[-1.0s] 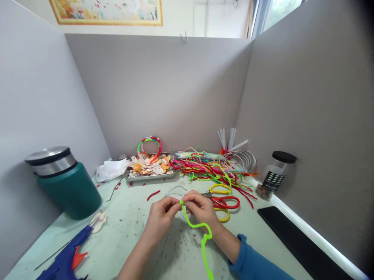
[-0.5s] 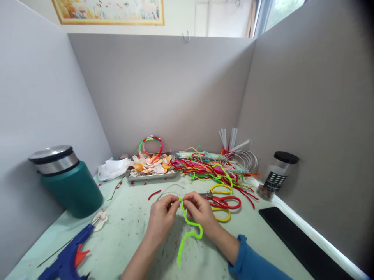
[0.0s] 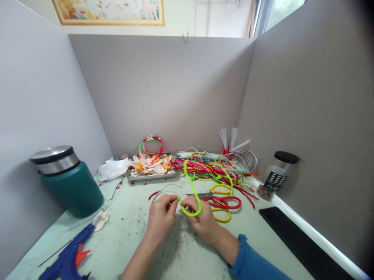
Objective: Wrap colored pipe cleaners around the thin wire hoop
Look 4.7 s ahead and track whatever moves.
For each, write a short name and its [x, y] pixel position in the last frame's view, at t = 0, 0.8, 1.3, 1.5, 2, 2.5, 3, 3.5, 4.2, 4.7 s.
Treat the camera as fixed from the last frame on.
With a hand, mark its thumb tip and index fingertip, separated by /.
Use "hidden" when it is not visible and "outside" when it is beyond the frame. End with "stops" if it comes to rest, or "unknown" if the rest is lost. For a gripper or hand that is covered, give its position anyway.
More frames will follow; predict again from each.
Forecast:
neon green pipe cleaner: [198, 202] [195, 195] [197, 192] [196, 192] [208, 199] [209, 212] [209, 212] [186, 199] [187, 185] [187, 188]
left hand: [177, 200]/[180, 201] [183, 209]/[187, 213] [184, 209]/[187, 203] [184, 209]/[189, 207] [182, 203]/[186, 203] [177, 199]/[180, 200] [178, 204]/[182, 203] [181, 208]/[184, 212] [181, 205]/[186, 204] [178, 199]/[182, 198]
right hand: [184, 211]/[181, 208] [184, 199]/[185, 203] [186, 196]/[189, 202] [185, 197]/[188, 204] [188, 195]/[190, 199] [186, 204]/[187, 207] [185, 204]/[186, 207] [187, 199]/[190, 203] [188, 197]/[189, 201] [184, 204]/[187, 206]

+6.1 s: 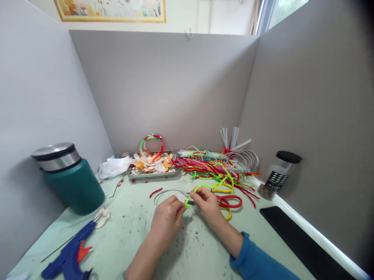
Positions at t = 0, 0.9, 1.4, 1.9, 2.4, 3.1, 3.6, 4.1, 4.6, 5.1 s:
neon green pipe cleaner: [204, 187] [208, 217] [207, 208] [205, 209] [203, 209] [202, 195] [203, 190] [207, 203] [203, 201] [203, 202]
left hand: [183, 207]/[185, 211] [181, 200]/[185, 200] [177, 200]/[180, 200] [178, 199]/[180, 203] [176, 198]/[181, 198] [182, 208]/[185, 214] [186, 207]/[190, 206] [182, 201]/[184, 199] [177, 198]/[179, 201] [178, 199]/[183, 199]
right hand: [191, 193]/[194, 197] [188, 204]/[186, 206] [186, 207]/[188, 212] [185, 208]/[188, 214] [185, 209]/[185, 211] [189, 198]/[188, 204] [189, 196]/[188, 198] [192, 196]/[191, 199] [187, 204]/[188, 204] [189, 199]/[186, 199]

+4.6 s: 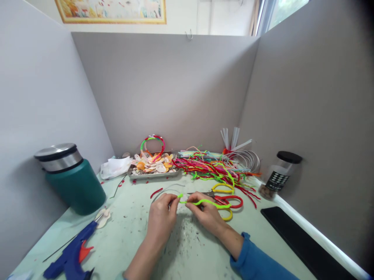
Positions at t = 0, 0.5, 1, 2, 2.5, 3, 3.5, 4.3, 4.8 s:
neon green pipe cleaner: [203, 201] [203, 203] [200, 203] [197, 189] [196, 182] [195, 185] [193, 192] [193, 197] [199, 201]
left hand: [178, 198]/[179, 201] [178, 199]/[183, 199] [177, 200]/[179, 202] [182, 210]/[184, 213] [183, 206]/[189, 203] [181, 200]/[183, 200] [179, 199]/[183, 199] [177, 202]/[182, 203] [181, 209]/[186, 210]
right hand: [187, 204]/[188, 204] [189, 200]/[186, 199] [188, 203]/[187, 206] [188, 200]/[188, 203] [190, 194]/[191, 197] [188, 198]/[188, 201] [184, 206]/[185, 205] [184, 207]/[185, 210] [186, 201]/[187, 205]

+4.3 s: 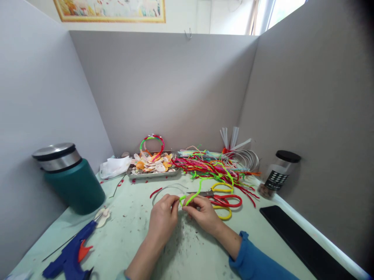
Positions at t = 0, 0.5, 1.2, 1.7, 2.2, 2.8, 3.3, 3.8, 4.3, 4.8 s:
neon green pipe cleaner: [193, 197] [198, 201] [194, 193] [199, 195] [199, 201] [199, 203] [195, 208] [194, 209] [198, 195] [195, 193]
thin wire hoop: [169, 194] [173, 196] [175, 197] [176, 195] [178, 194] [178, 194] [176, 194] [171, 195] [175, 195] [176, 197]
left hand: [177, 201]/[182, 202] [181, 208]/[186, 209] [184, 206]/[187, 210] [182, 201]/[186, 200] [181, 199]/[184, 200] [181, 200]/[184, 200] [178, 199]/[181, 201] [177, 199]/[180, 201] [183, 209]/[186, 210] [186, 207]/[191, 204]
right hand: [184, 207]/[184, 209] [186, 201]/[187, 204] [190, 196]/[190, 198] [190, 198]/[189, 198] [187, 201]/[188, 203] [188, 201]/[186, 202] [186, 205]/[184, 206] [187, 207]/[185, 207] [190, 197]/[190, 200] [189, 197]/[190, 199]

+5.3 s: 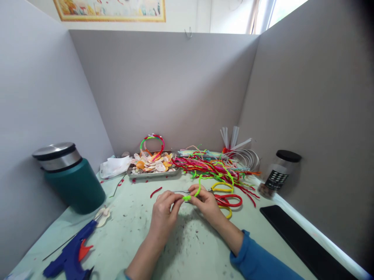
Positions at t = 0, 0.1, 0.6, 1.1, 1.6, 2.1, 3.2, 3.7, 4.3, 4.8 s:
neon green pipe cleaner: [196, 194] [195, 195] [190, 201] [188, 202] [191, 200] [193, 194] [194, 194] [188, 200] [186, 206] [187, 205]
thin wire hoop: [176, 196] [178, 195] [173, 193] [171, 192] [170, 194] [173, 196] [176, 198] [173, 191] [170, 191] [170, 191]
left hand: [182, 199]/[184, 199] [181, 199]/[184, 199] [177, 197]/[179, 200] [176, 197]/[180, 201] [177, 204]/[182, 205] [183, 206]/[184, 213] [185, 204]/[188, 202] [176, 196]/[178, 196] [176, 196]/[178, 195] [174, 197]/[176, 198]
right hand: [189, 197]/[191, 199] [189, 198]/[190, 199] [188, 202]/[186, 204] [187, 203]/[186, 206] [187, 202]/[186, 204] [189, 197]/[190, 199] [194, 192]/[194, 193] [191, 200]/[190, 202] [187, 209]/[187, 211] [188, 207]/[187, 210]

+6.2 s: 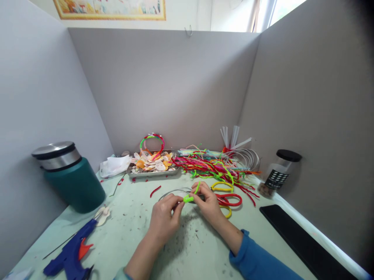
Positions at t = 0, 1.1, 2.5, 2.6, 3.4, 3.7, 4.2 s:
neon green pipe cleaner: [192, 198] [186, 196] [182, 203] [181, 206] [183, 205] [185, 202] [182, 205]
thin wire hoop: [176, 196] [177, 193] [169, 194] [167, 195] [168, 195] [170, 195] [171, 192]
left hand: [182, 203]/[185, 203] [180, 198]/[181, 199] [176, 203]/[179, 206] [176, 205]/[179, 207] [179, 206]/[181, 207] [181, 204]/[182, 207] [178, 208]/[178, 208]
right hand: [192, 194]/[193, 195] [189, 202]/[186, 201] [185, 210]/[184, 214] [185, 212]/[184, 215] [185, 213]/[186, 216] [184, 212]/[187, 216] [179, 217]/[183, 216]

